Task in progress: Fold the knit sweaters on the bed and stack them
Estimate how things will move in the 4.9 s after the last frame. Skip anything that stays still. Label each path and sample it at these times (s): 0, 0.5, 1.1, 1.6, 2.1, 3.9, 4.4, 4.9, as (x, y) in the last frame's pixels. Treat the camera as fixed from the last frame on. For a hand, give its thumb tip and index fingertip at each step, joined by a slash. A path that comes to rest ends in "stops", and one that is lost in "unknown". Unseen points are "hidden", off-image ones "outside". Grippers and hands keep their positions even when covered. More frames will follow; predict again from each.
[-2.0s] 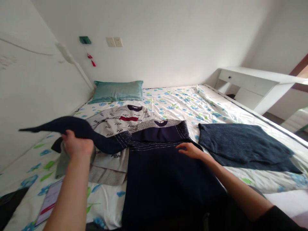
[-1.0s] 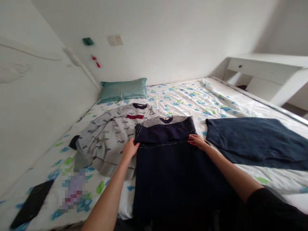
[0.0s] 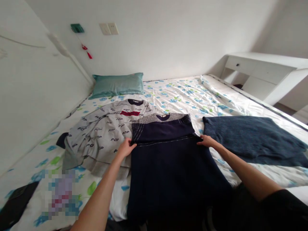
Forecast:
navy sweater with marled gray yoke: (171, 158) (171, 160) (170, 157) (171, 158) (172, 160) (170, 159) (170, 158) (173, 152)
left hand: (136, 143)/(132, 142) (135, 147)/(132, 142) (136, 147)/(139, 138) (135, 147)/(140, 140) (137, 140)/(138, 140) (137, 143)/(134, 141) (142, 132)/(139, 131) (147, 122)/(145, 122)
right hand: (197, 143)/(199, 140) (205, 147)/(207, 145) (186, 129)/(184, 124) (189, 128)/(188, 121) (200, 136)/(199, 134) (203, 140)/(204, 139) (188, 123)/(192, 123) (190, 117)/(193, 115)

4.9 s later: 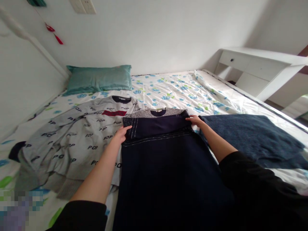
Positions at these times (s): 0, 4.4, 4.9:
navy sweater with marled gray yoke: (166, 158) (193, 153) (260, 146)
right hand: (185, 117)/(188, 115) (293, 142)/(285, 149) unknown

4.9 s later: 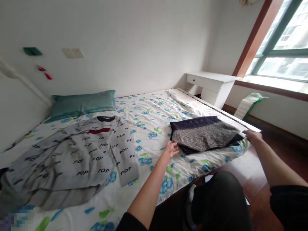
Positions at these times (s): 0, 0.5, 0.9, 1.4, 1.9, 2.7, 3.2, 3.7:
gray POP-print sweater: (82, 154) (82, 154) (82, 154) (88, 179) (133, 196) (134, 196) (135, 194) (138, 196)
left hand: (177, 140)/(175, 139) (115, 171)/(114, 164) (103, 178)/(100, 179) (138, 197)/(140, 194) (111, 174)/(111, 164) (83, 168)/(86, 168) (90, 187)/(88, 184) (104, 180)/(103, 178)

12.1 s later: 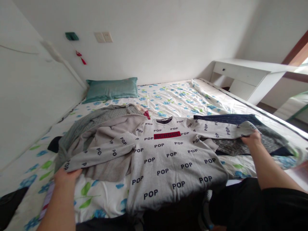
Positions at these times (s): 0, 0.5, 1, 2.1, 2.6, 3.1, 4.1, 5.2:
gray POP-print sweater: hidden (164, 162) (165, 163) (169, 159) (170, 158) (170, 158) (171, 162) (167, 155)

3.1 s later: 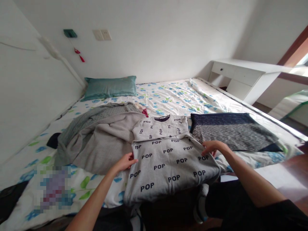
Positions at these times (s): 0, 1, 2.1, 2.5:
gray POP-print sweater: (166, 154) (167, 158) (163, 152) (162, 147)
left hand: (139, 161)/(136, 159) (129, 202)/(130, 194) unknown
right hand: (202, 157)/(200, 153) (206, 168)/(208, 164) (178, 115)/(178, 113) (180, 120)/(183, 117)

